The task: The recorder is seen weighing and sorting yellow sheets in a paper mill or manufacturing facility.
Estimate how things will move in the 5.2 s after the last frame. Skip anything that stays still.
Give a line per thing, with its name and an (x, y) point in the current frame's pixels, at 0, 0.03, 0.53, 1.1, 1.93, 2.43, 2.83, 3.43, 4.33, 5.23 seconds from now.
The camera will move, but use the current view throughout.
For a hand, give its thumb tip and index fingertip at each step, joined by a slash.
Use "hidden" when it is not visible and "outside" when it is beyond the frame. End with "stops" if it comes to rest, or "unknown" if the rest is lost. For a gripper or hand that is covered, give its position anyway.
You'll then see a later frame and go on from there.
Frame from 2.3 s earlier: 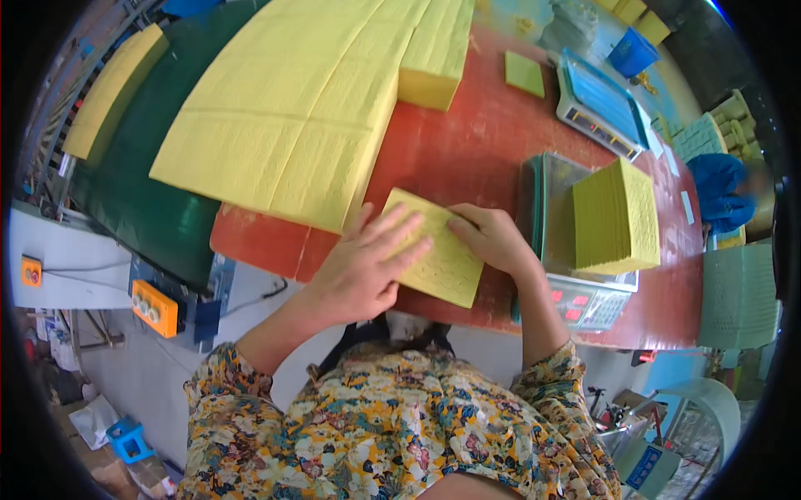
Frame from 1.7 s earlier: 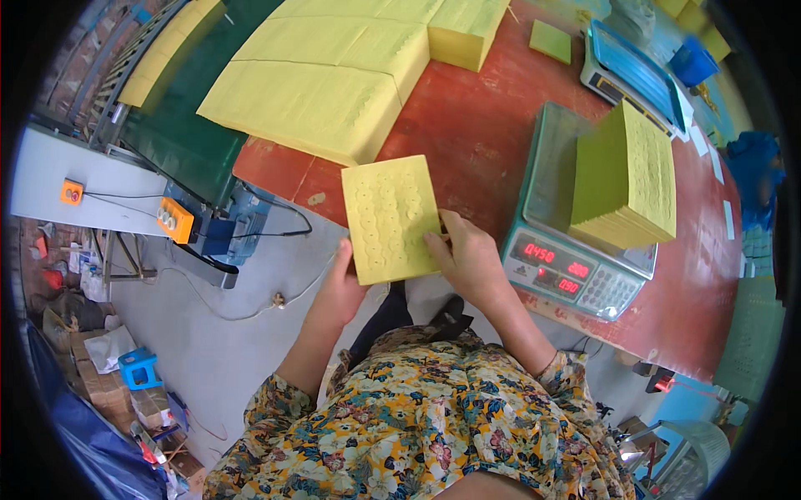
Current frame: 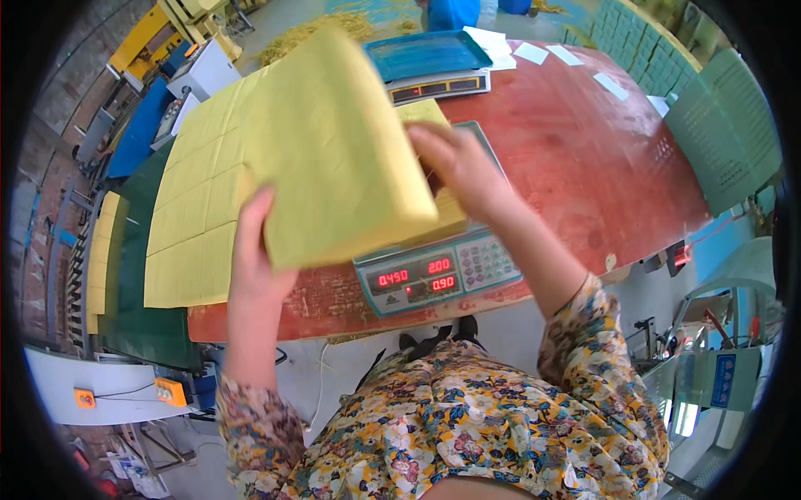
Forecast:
stack of yellow paper: (335, 150) (355, 130) (420, 114) (424, 115) (424, 115) (424, 115) (424, 115) (413, 97) (525, 115) (642, 130)
stack of yellow paper: (436, 187) (436, 187) (436, 187) (436, 187) (436, 187) (436, 187) (436, 187) (413, 185) (500, 204) (633, 179)
left hand: (266, 219)/(285, 188) (276, 179)/(302, 151) (361, 90)/(369, 100) (328, 140)/(350, 133) (297, 240)/(331, 221) (296, 240)/(333, 228) (289, 254)/(324, 243) (346, 147)/(359, 140) (433, 85)/(446, 103) (644, 116)/(636, 126)
right hand: (402, 148)/(385, 152) (420, 121)/(400, 130) (450, 105)/(433, 118) (479, 115)/(458, 114) (546, 195)/(527, 179) (543, 243)/(524, 219) (536, 226)/(512, 203) (499, 143)/(481, 133) (522, 178)/(515, 170) (645, 162)/(637, 162)

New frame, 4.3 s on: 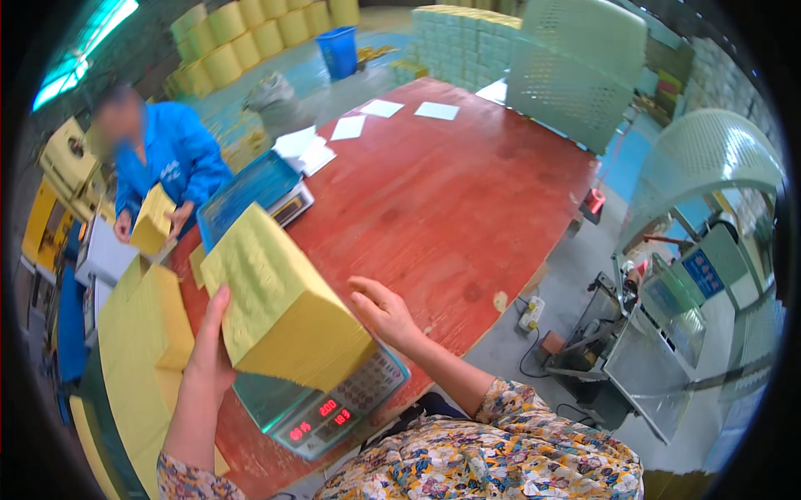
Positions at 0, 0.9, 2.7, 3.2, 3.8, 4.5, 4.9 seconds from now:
stack of yellow paper: (273, 297) (471, 148) (518, 84) stops
stack of yellow paper: (328, 350) (494, 191) (512, 112) stops
stack of yellow paper: (169, 335) (169, 335) (169, 335) (169, 335) (169, 335) (172, 333) (201, 379)
stack of yellow paper: (160, 290) (160, 290) (160, 290) (160, 290) (160, 290) (166, 286) (191, 316)
left hand: (217, 287)/(246, 280) (462, 135)/(464, 147) (543, 126)/(546, 98) (379, 381)/(347, 358) (188, 416)/(169, 403) (186, 321)/(162, 315) (218, 367)/(188, 359)
right hand: (356, 294)/(353, 283) (497, 168)/(489, 173) (520, 146)/(527, 154) (395, 335)/(373, 326) (182, 403)/(167, 397) (151, 283)/(156, 269) (172, 319)/(177, 302)

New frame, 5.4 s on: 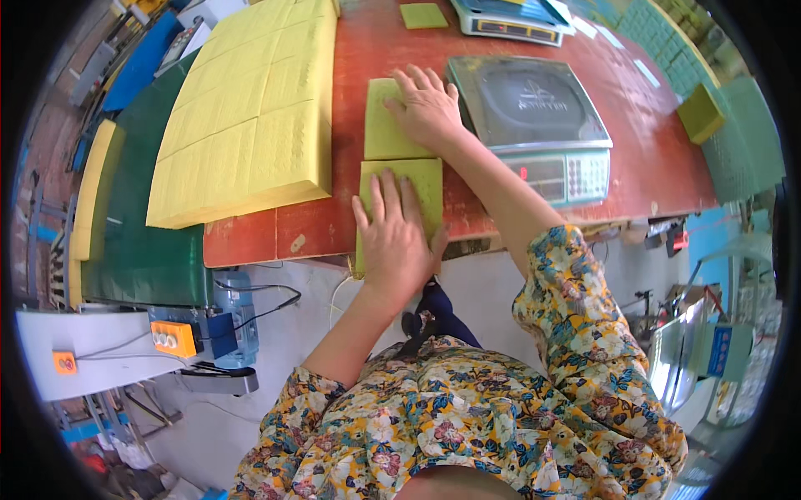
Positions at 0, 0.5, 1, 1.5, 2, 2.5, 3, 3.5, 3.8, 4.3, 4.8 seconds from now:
stack of yellow paper: (400, 215) (386, 239) (528, 143) (544, 86) (539, 95) stops
stack of yellow paper: (400, 119) (390, 127) (390, 127) (390, 127) (379, 142) (389, 204) (397, 214) (408, 216) (414, 210) (411, 224) (397, 245)
left hand: (440, 228)/(400, 182) (413, 262)/(380, 212) (433, 141)/(481, 124) (471, 102)/(497, 104) (398, 113)/(369, 95) (415, 185)/(396, 148) (423, 201)/(413, 158) (443, 215)/(439, 167) (449, 236)/(452, 168) (371, 265)/(391, 243) (388, 264)/(357, 238)
right hand: (389, 106)/(401, 78) (430, 261)/(403, 255) (549, 221)/(572, 148) (570, 113)/(560, 68) (553, 129)/(552, 88) (419, 225)/(423, 212) (442, 294)/(443, 295) (446, 295)/(452, 299) (493, 191)/(496, 183) (410, 197)/(411, 189) (422, 219)/(426, 212)

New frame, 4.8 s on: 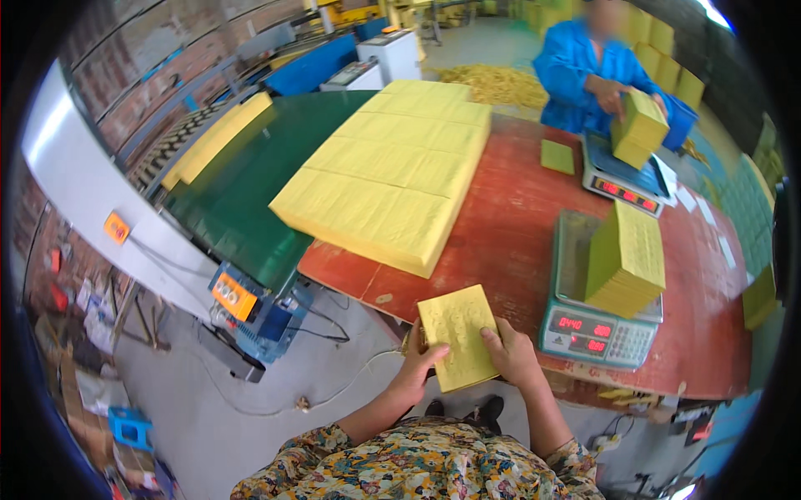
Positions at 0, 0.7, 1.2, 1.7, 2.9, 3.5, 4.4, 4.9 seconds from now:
stack of yellow paper: (459, 337) (651, 213) (638, 211) (634, 211) (647, 211) stops
left hand: (445, 347)/(432, 317) (647, 170)/(643, 180) (639, 176)/(626, 183) (635, 174)/(625, 184) (473, 239)/(471, 235) (521, 247)/(529, 243) (526, 210)/(531, 211) (534, 169)/(533, 170)
right hand: (489, 327)/(494, 324) (678, 216)/(658, 220) (660, 217)/(644, 225) (659, 218)/(644, 226) (693, 297)/(675, 281) (670, 351)/(655, 333) (550, 354)/(534, 344) (457, 333)/(460, 315)

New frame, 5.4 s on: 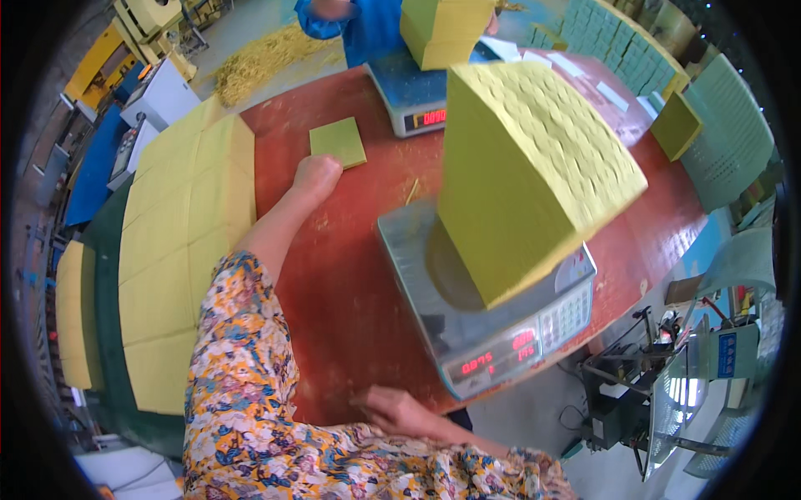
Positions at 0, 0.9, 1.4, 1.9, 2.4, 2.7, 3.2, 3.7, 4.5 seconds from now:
stack of yellow paper: (494, 244) (494, 244) (494, 244) (494, 244) (494, 244) (494, 244) (494, 244) (494, 244) (498, 302)
stack of yellow paper: (544, 150) (544, 150) (544, 150) (544, 150) (544, 150) (544, 150) (544, 150) (544, 150) (547, 224)
thin bunch of yellow sheets: (337, 144) (417, 436) (545, 84) (549, 110) (534, 104) (590, 138) hidden hidden (547, 189)
left hand: (327, 170)/(329, 172) (374, 450)/(377, 439) (486, 81)/(477, 104) (493, 109)/(481, 140) (478, 113)/(471, 138) (465, 180)/(467, 218) (335, 414)/(350, 426) (356, 386)/(374, 400) (548, 163)/(536, 184)
right hand: (365, 413)/(355, 402) (443, 438)/(442, 423) (573, 74)/(563, 70) (574, 97)/(563, 90) (565, 95)/(561, 87) (644, 159)/(629, 157) (596, 341)/(587, 341) (600, 331)/(591, 331) (584, 212)/(554, 203)

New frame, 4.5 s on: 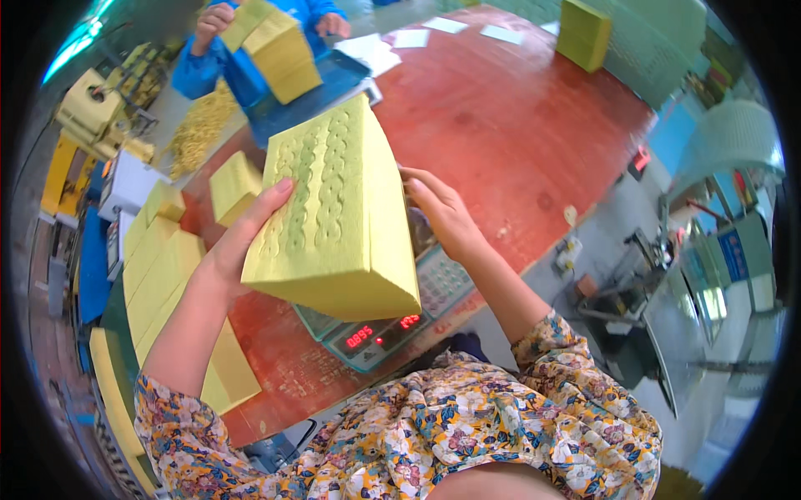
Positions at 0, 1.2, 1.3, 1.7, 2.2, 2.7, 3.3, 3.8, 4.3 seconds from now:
stack of yellow paper: (369, 287) (568, 92) (572, 88) (565, 74) (574, 63) stops
stack of yellow paper: (332, 219) (566, 50) (571, 46) (564, 35) (583, 35) stops
thin bunch of yellow sheets: (313, 194) (568, 35) (572, 32) (564, 18) (586, 20) stops
stack of yellow paper: hidden hidden hidden hidden (220, 397) (220, 397) (253, 390) (320, 404) (292, 296)
left hand: (284, 182)/(320, 189) (568, 35)/(550, 46) (571, 32)/(552, 43) (562, 20)/(546, 34) (564, 91)/(522, 80) (247, 403)/(229, 402) (268, 397)/(239, 388) (315, 415)/(283, 398) (279, 313)/(293, 274)
right hand: (418, 180)/(397, 183) (588, 84)/(586, 82) (585, 89)/(592, 81) (578, 87)/(585, 70) (578, 110)/(571, 99) (288, 396)/(256, 384) (250, 382)/(236, 375) (366, 415)/(355, 409) (338, 369)/(295, 315)

